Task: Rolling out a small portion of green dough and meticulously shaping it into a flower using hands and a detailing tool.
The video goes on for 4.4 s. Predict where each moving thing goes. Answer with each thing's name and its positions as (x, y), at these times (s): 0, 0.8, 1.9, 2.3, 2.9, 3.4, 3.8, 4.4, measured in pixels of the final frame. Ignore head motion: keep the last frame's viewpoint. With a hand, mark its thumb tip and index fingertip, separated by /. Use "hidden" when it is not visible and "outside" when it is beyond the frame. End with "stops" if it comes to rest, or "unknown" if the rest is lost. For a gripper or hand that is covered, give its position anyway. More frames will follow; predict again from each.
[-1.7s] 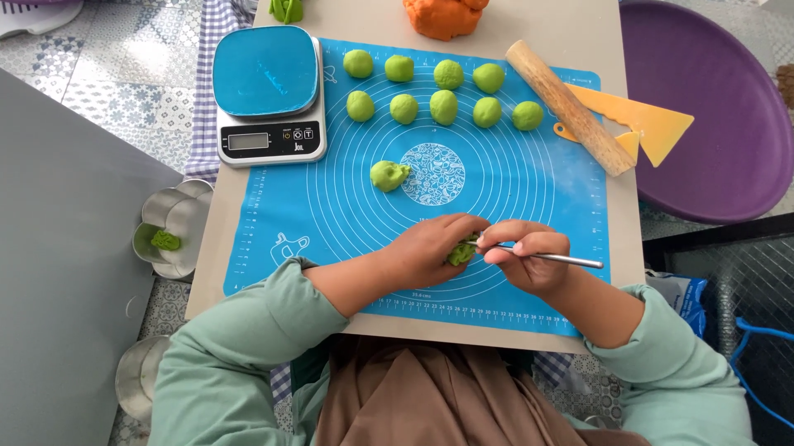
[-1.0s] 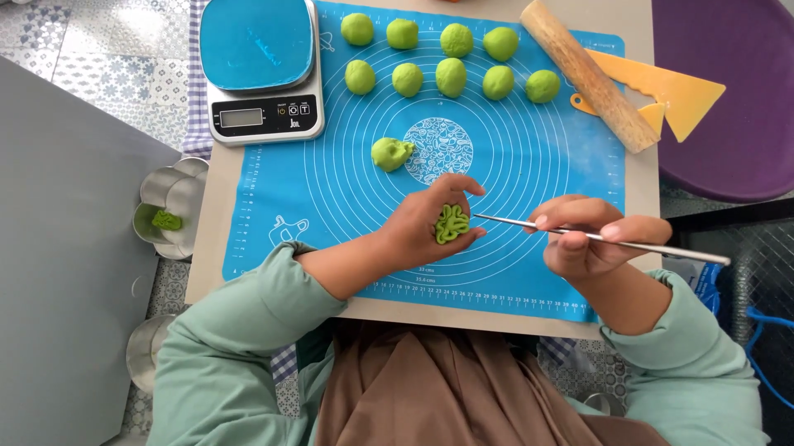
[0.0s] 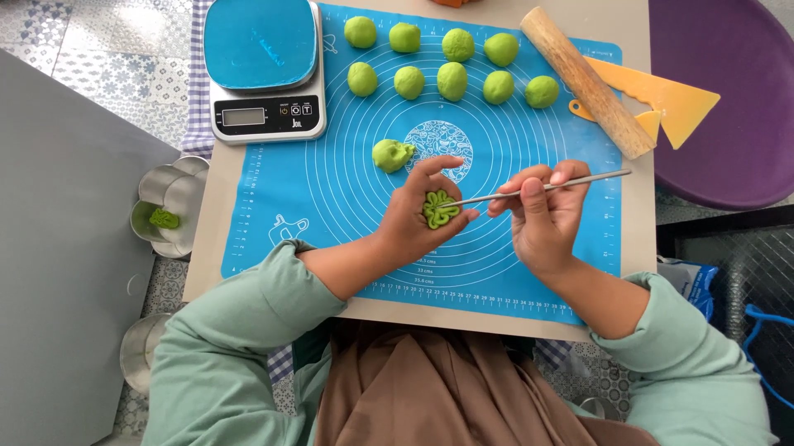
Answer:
green dough flower: (439, 209) (443, 205) (466, 214) (462, 211) (451, 206) (441, 185) (444, 181) (440, 209)
thin metal detailing stick: (535, 190) (551, 184) (571, 181) (542, 174) (555, 164) (556, 158) stops
left hand: (469, 213)/(456, 159) (470, 212)/(461, 156) (479, 234)/(485, 170) (476, 228)/(481, 173) (472, 217)/(470, 151) (455, 201)/(445, 132) (470, 205)/(446, 138) (470, 213)/(466, 203)
right hand: (536, 183)/(556, 181) (555, 175)/(575, 174) (576, 171)/(591, 162) (551, 157)/(562, 154) (568, 143)/(581, 138) (563, 139)/(577, 133) stops

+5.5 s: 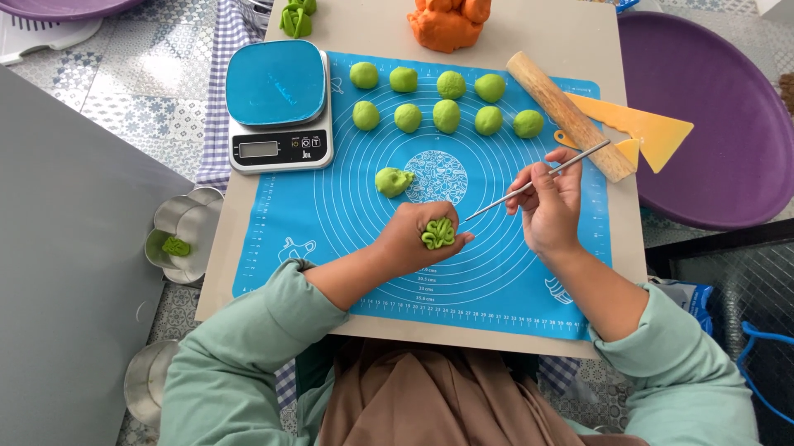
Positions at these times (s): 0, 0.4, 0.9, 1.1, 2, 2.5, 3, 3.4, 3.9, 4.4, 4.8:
green dough flower: (438, 233) (433, 222) (431, 225) (440, 207) (441, 227) (444, 230) (436, 225) (429, 212) (348, 210) (197, 223) (206, 256)
thin metal detailing stick: (536, 181) (536, 181) (535, 182) (536, 181) (515, 196) (521, 193) (528, 182) (530, 180) (555, 185) (602, 230) (575, 206)
left hand: (468, 235)/(451, 232) (464, 226)/(451, 211) (463, 226)/(446, 225) (464, 219)/(453, 203) (464, 232)/(455, 226) (467, 234)/(460, 226) (463, 230)/(450, 224) (458, 217)/(438, 203) (389, 213)/(369, 199) (213, 223)/(195, 214) (210, 261)/(201, 248)
right hand: (542, 164)/(552, 157) (541, 164)/(551, 158) (540, 164)/(550, 158) (540, 164)/(550, 158) (518, 189)/(532, 184) (521, 182)/(538, 179) (533, 167)/(545, 166) (534, 166)/(546, 163) (564, 171)/(582, 167) (620, 224)/(605, 219) (599, 212)/(582, 195)

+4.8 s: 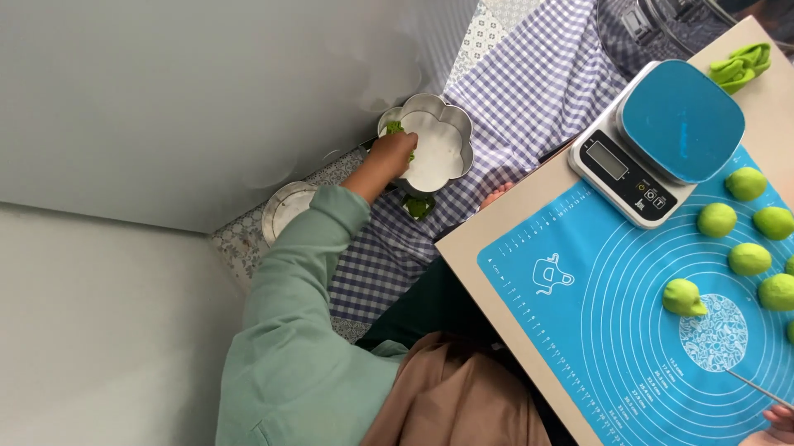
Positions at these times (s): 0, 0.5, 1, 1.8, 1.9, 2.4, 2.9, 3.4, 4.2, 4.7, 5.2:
green dough flower: (409, 156) hidden hidden hidden (380, 154) stops
thin metal detailing stick: (779, 399) outside outside outside outside outside outside hidden hidden hidden outside
irregular green dough lump: (682, 297) (682, 297) (682, 297) (682, 297) (682, 297) (713, 254) (729, 259) (745, 264) (742, 274) stops
green dough ball: outside outside outside outside outside outside outside outside (740, 339) (726, 350) (725, 346)
left hand: (408, 162)/(411, 147) (383, 173)/(390, 168) (386, 172)/(394, 168) (523, 150)/(530, 131) (587, 189)/(600, 168) (726, 287)/(729, 254) (766, 285)/(732, 264) (772, 280)/(753, 257) outside/(782, 353) outside/(737, 362) outside/(786, 351)
right hand: outside outside outside outside outside outside outside outside (789, 404)/outside outside (699, 348)/(703, 356)

